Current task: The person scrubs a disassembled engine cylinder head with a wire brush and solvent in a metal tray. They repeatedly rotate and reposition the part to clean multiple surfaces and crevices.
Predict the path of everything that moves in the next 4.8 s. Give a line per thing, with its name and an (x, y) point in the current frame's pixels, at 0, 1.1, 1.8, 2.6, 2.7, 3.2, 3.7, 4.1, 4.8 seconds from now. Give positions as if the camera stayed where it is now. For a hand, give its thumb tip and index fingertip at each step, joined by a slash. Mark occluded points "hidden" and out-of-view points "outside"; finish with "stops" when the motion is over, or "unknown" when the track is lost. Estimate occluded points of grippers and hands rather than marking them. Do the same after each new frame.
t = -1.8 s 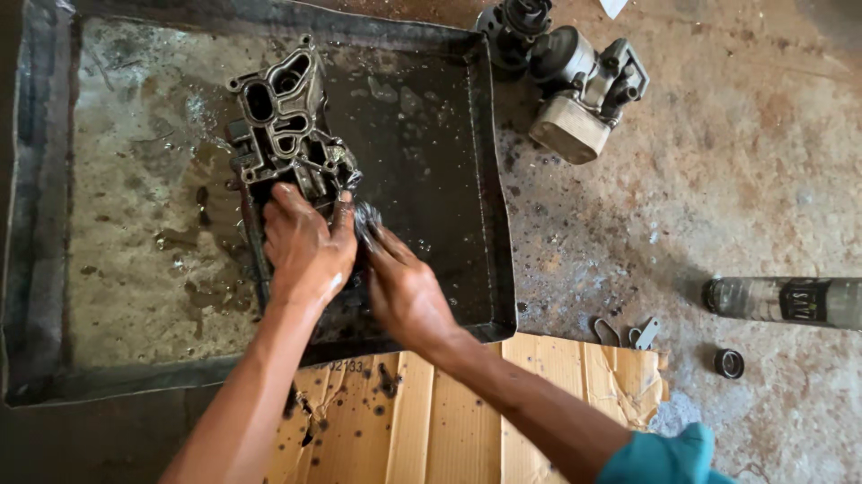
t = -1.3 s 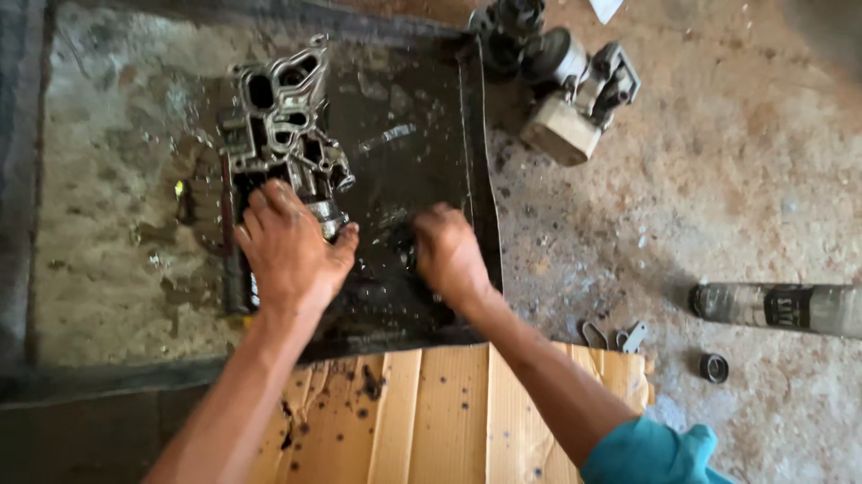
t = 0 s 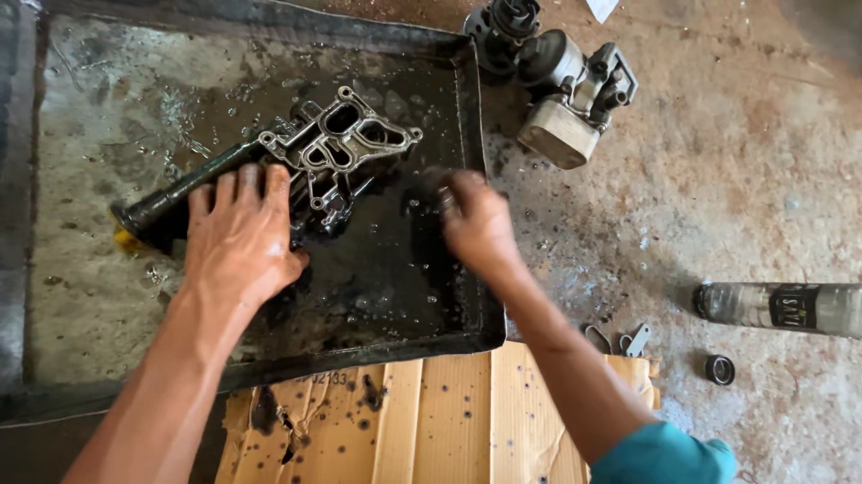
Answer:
metal engine housing with black filter canister and yellow cap: (280, 172) (281, 179) (299, 196) (281, 176) (289, 175) (294, 172) (292, 154) (311, 151) (310, 144)
dark steel wool scrubber: (431, 192) (373, 171) (400, 255) (373, 114) (371, 120) (362, 145) (427, 208) (398, 230) (350, 166)
left hand: (304, 267)/(273, 165) (338, 239)/(273, 123) (310, 234)/(278, 147) (297, 179)/(287, 125) (299, 182)/(277, 130) (284, 181)/(284, 130) (294, 133)/(221, 99) (304, 127)/(202, 113) (303, 126)/(203, 118)
right hand: (446, 193)/(443, 177) (366, 226)/(364, 178) (422, 277)/(401, 246) (393, 171)/(370, 129) (371, 205)/(356, 164) (367, 197)/(352, 166) (434, 219)/(435, 188) (403, 233)/(397, 214) (351, 173)/(352, 149)

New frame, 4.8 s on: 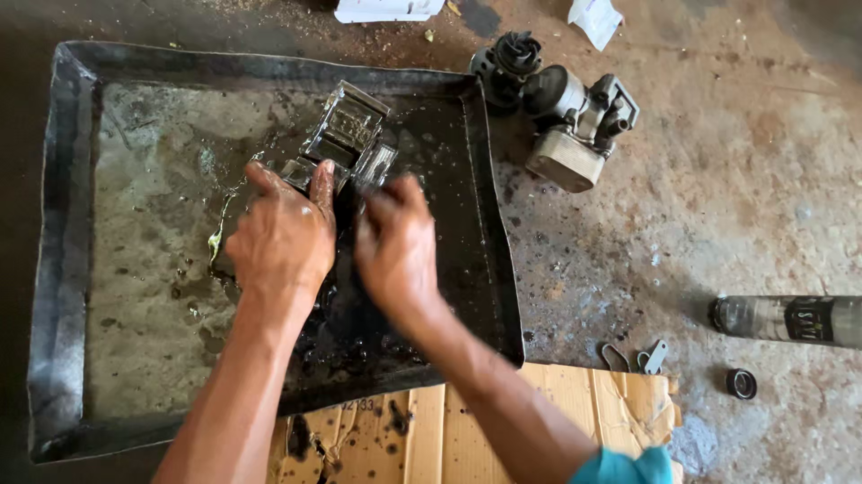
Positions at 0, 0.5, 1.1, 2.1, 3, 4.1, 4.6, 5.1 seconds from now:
metal engine housing with black filter canister and yellow cap: (334, 181) (340, 182) (332, 216) (287, 232) (276, 227) (258, 230) (340, 189) (383, 146)
dark steel wool scrubber: (370, 199) (382, 202) (407, 250) (400, 215) (283, 162) (408, 217) (435, 145) (413, 183)
left hand: (327, 168)/(241, 167) (329, 170)/(247, 166) (317, 162)/(228, 174) (224, 180)/(193, 211) (243, 189)/(205, 171) (309, 159)/(249, 104) (369, 203)/(301, 89) (364, 194)/(315, 66)
right hand: (371, 206)/(372, 183) (376, 203)/(380, 187) (423, 244)/(418, 216) (408, 223)/(403, 196) (298, 181)/(273, 142) (409, 254)/(395, 221) (468, 204)/(450, 147) (445, 204)/(415, 161)

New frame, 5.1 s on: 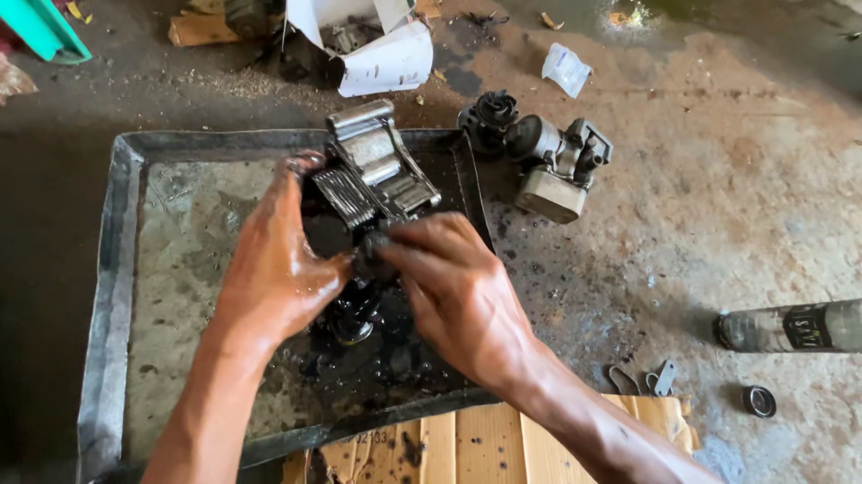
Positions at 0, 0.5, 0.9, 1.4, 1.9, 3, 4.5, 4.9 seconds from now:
metal engine housing with black filter canister and yellow cap: (361, 222) (343, 247) (357, 250) (350, 248) (292, 249) (278, 241) (326, 270) (346, 294)
dark steel wool scrubber: (374, 253) (361, 159) (386, 196) (426, 193) (406, 315) (424, 276) (343, 294) (417, 287)
left hand: (347, 263)/(302, 167) (338, 292)/(265, 192) (348, 299)/(292, 179) (347, 308)/(287, 187) (321, 274)/(239, 197) (311, 254)/(168, 148) (339, 175)/(282, 177) (351, 187)/(333, 196)
right hand: (404, 267)/(373, 236) (378, 186)/(351, 152) (407, 235)/(370, 199) (439, 221)/(438, 163) (425, 322)/(409, 289) (435, 291)/(424, 260) (360, 333)/(350, 299) (424, 326)/(414, 306)

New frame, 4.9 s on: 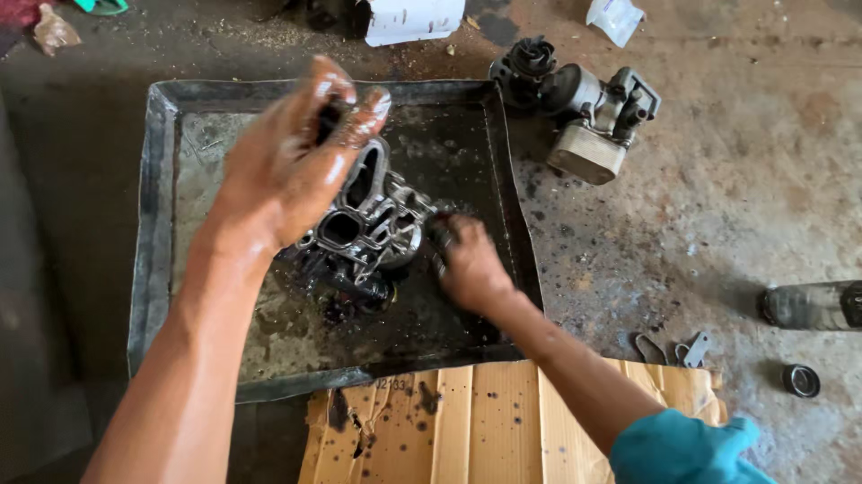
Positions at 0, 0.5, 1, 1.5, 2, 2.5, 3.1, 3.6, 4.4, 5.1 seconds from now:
metal engine housing with black filter canister and yellow cap: (353, 222) (336, 233) (353, 235) (319, 235) (319, 231) (307, 233) (293, 225) (296, 225) (312, 210) (300, 204)
dark steel wool scrubber: (439, 235) (392, 181) (406, 192) (341, 164) (341, 180) (429, 224) (390, 225) (380, 225) (384, 217) (369, 241)
left hand: (353, 103)/(344, 122) (340, 108)/(340, 127) (362, 96)/(355, 124) (299, 139)/(335, 123) (299, 142)/(354, 111) (274, 143)/(259, 119) (223, 128)/(183, 85) (248, 102)/(221, 113) (305, 101)/(188, 68) (258, 122)/(123, 91)
right hand: (445, 274)/(436, 254) (428, 239)/(401, 188) (402, 221)/(388, 213) (358, 213)/(342, 172) (366, 247)/(342, 214) (431, 229)/(425, 201) (401, 267)/(393, 236) (389, 266)/(392, 228) (391, 254)/(391, 227) (355, 283)/(356, 249)

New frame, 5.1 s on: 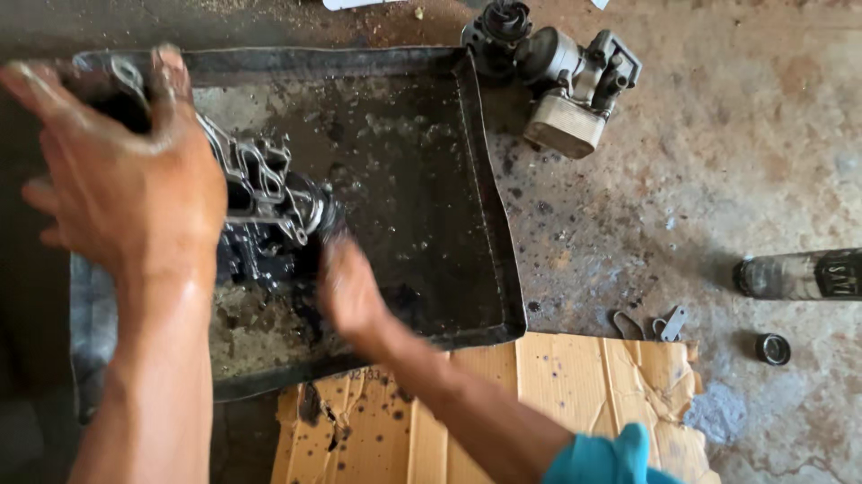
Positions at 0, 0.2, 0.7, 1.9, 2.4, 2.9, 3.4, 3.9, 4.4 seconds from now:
metal engine housing with black filter canister and yellow cap: (242, 188) (251, 189) (242, 212) (231, 201) (239, 210) (270, 184) (315, 156) (288, 192) (281, 201)
dark steel wool scrubber: (330, 222) (331, 212) (404, 204) (421, 234) (311, 267) (397, 239) (350, 242) (366, 270) (425, 243)
left hand: (179, 90)/outside (198, 98)/(17, 67) (179, 113)/(6, 52) (213, 111)/(20, 56) (150, 139)/(25, 100) (179, 100)/(125, 37) (248, 91)/(157, 30) (224, 116)/(51, 112) (255, 115)/(97, 67)
right hand: (317, 270)/(317, 231) (331, 232)/(315, 217) (389, 236)/(386, 209) (428, 273)/(413, 245) (328, 315)/(318, 264) (414, 275)/(397, 255) (327, 267)/(339, 232) (364, 285)/(353, 252) (434, 267)/(405, 239)

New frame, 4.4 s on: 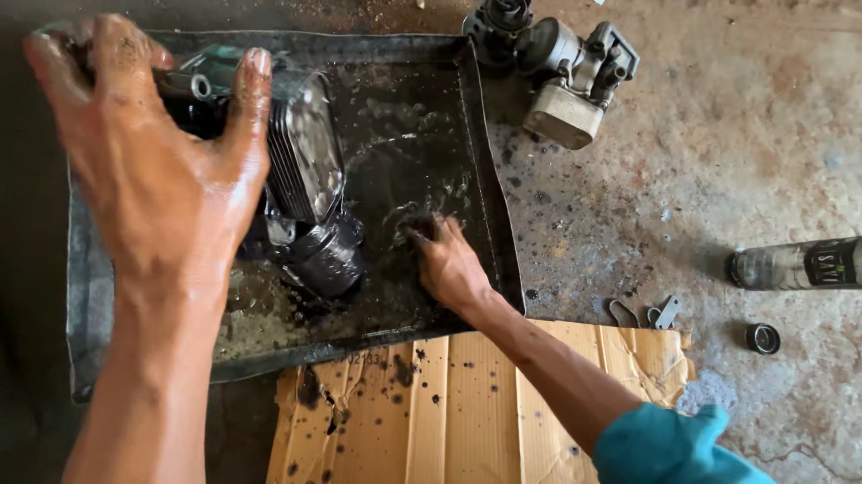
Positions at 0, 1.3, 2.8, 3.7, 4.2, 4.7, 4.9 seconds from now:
metal engine housing with black filter canister and yellow cap: (290, 168) (299, 152) (320, 160) (284, 167) (272, 198) (317, 249) (358, 240)
dark steel wool scrubber: (422, 227) (367, 193) (381, 194) (385, 222) (412, 223) (451, 258) (451, 258)
left hand: (269, 76)/(108, 19) (307, 104)/outside (266, 111)/outside (263, 90)/(101, 26) (290, 191)/(166, 154) (322, 249)/(281, 252) (306, 255)/(276, 262)
right hand: (430, 252)/(402, 223) (363, 238)/(370, 198) (381, 215)/(387, 188) (399, 245)/(391, 202) (417, 233)/(413, 209) (669, 285)/(684, 286) (708, 334)/(741, 340)

